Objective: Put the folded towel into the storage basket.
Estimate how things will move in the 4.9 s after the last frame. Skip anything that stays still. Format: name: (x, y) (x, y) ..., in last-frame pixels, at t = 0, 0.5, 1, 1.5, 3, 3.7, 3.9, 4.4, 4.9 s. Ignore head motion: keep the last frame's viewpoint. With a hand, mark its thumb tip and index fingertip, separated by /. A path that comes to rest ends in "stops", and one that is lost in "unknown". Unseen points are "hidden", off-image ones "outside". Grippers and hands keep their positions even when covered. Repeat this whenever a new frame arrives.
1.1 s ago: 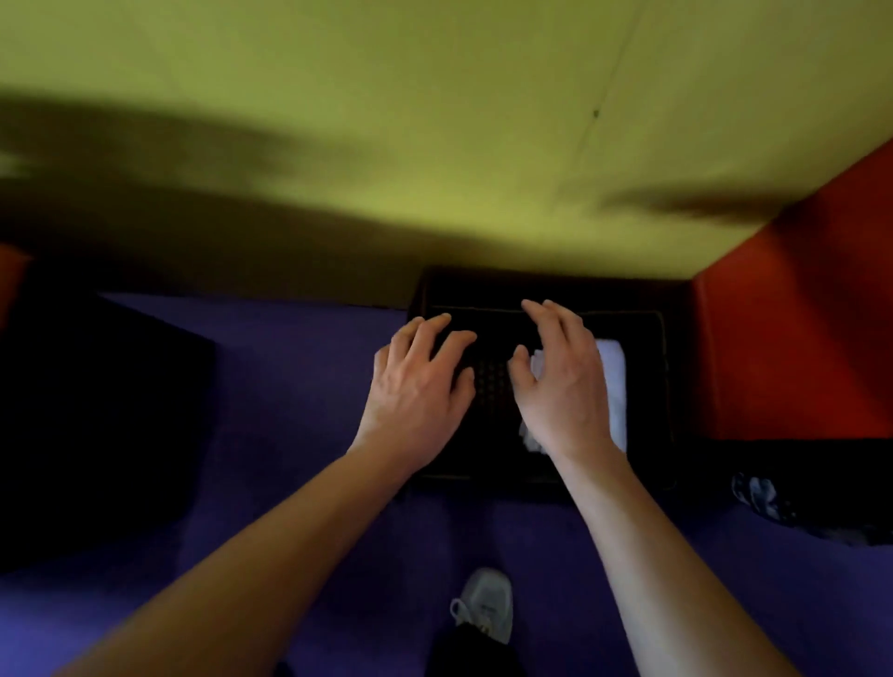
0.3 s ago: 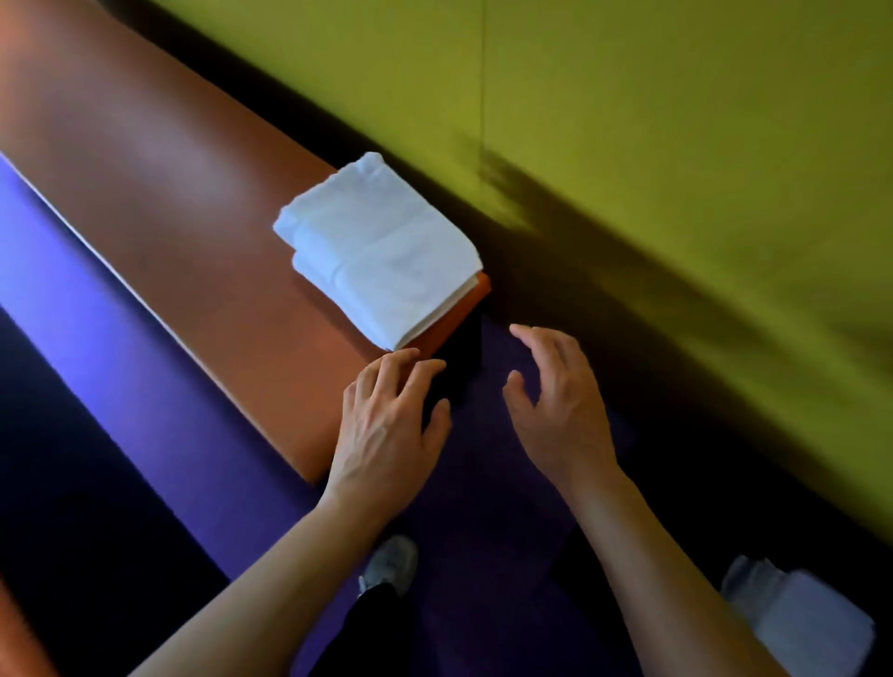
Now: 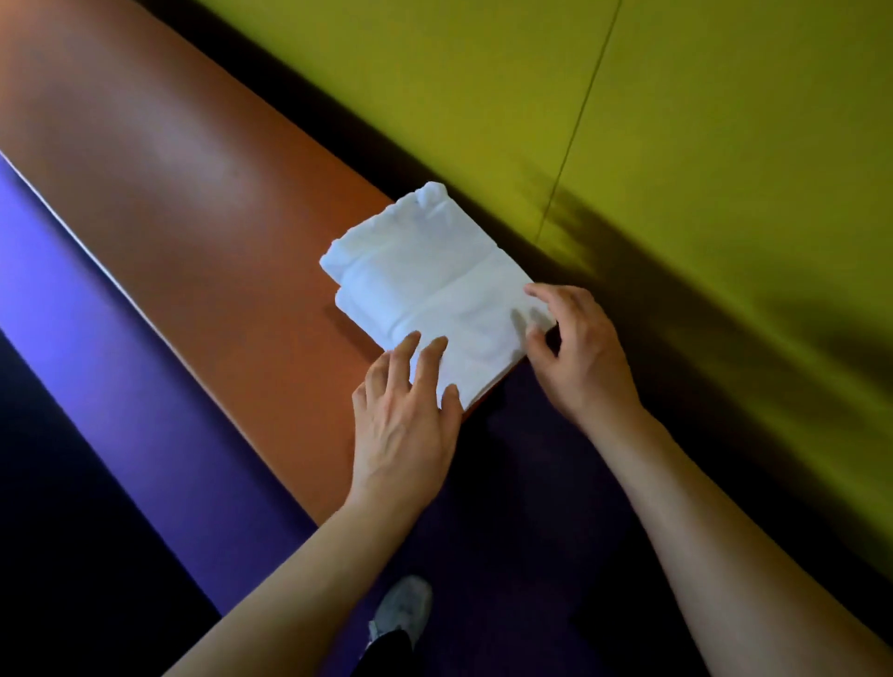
folded white towel: (435, 290) (422, 295) (433, 309) (461, 380) outside (753, 635) (759, 635) (751, 629) (792, 661)
left hand: (446, 390)/(436, 344) (428, 341)/(410, 309) (434, 347)/(415, 308) (453, 424)/(439, 376) outside/(825, 676) (726, 656)/(710, 599) (718, 656)/(748, 615) (692, 653)/(718, 602) (765, 668)/(808, 635)
right hand: (536, 328)/(530, 290) (461, 293)/(459, 261) (470, 324)/(482, 280) (498, 415)/(527, 363) outside (740, 672)/(759, 644) (743, 665)/(771, 630) outside/(743, 633) outside/(800, 644)

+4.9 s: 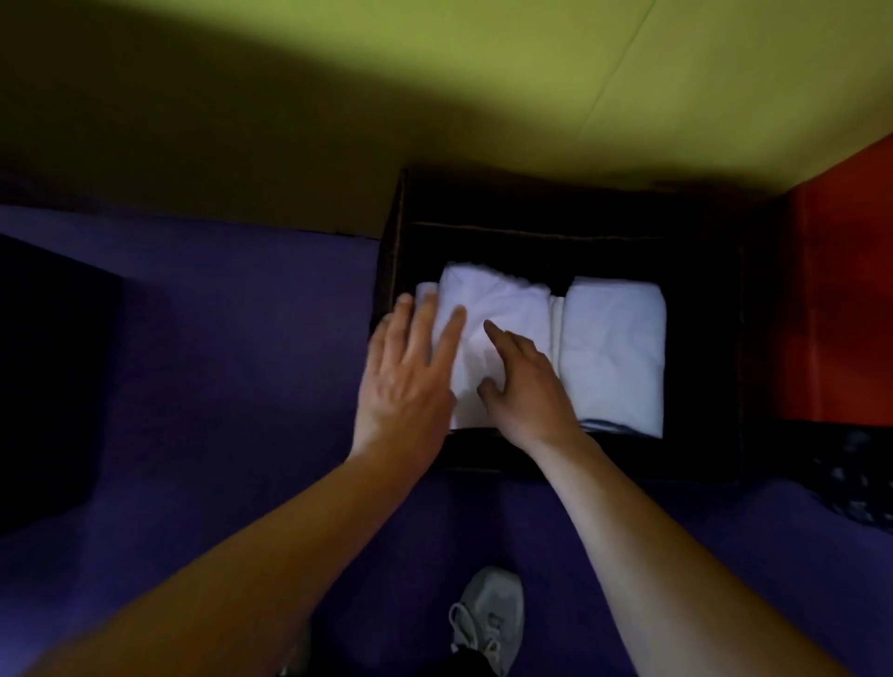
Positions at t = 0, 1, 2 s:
dark brown woven basket lid: (388, 279) (442, 369) (578, 357)
left hand: (434, 376)/(448, 300) (462, 519)/(471, 432) (441, 375)/(417, 328)
right hand: (484, 377)/(492, 319) (612, 348)/(669, 302) (700, 412)/(734, 409)

